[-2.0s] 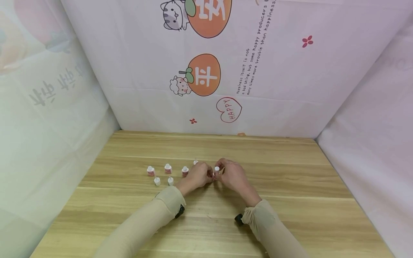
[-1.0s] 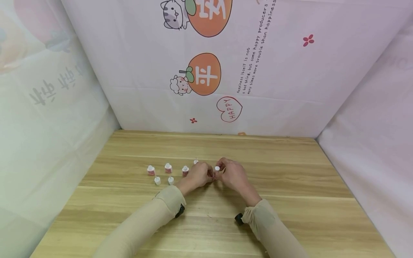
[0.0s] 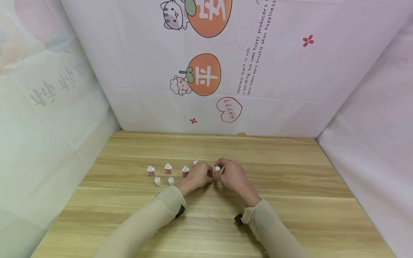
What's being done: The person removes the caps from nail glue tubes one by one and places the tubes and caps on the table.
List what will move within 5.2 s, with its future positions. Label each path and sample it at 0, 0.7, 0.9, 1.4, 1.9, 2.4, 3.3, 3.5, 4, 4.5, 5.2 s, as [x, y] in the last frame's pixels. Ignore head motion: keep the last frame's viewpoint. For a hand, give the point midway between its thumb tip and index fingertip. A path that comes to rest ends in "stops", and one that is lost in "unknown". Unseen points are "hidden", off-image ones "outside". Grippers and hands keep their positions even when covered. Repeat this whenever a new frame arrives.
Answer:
white nail glue cap with brush: [217, 169] [217, 169] [218, 169] [218, 169] [218, 168] [219, 166] [227, 160] [229, 160] [235, 159] [236, 160] [232, 165]
left hand: [218, 178] [218, 178] [218, 178] [218, 179] [218, 178] [218, 178] [215, 180] [214, 181] [213, 183] stops
right hand: [220, 171] [219, 171] [220, 171] [220, 171] [220, 171] [221, 166] [228, 160] [230, 160] [234, 159] [236, 160] [236, 165]

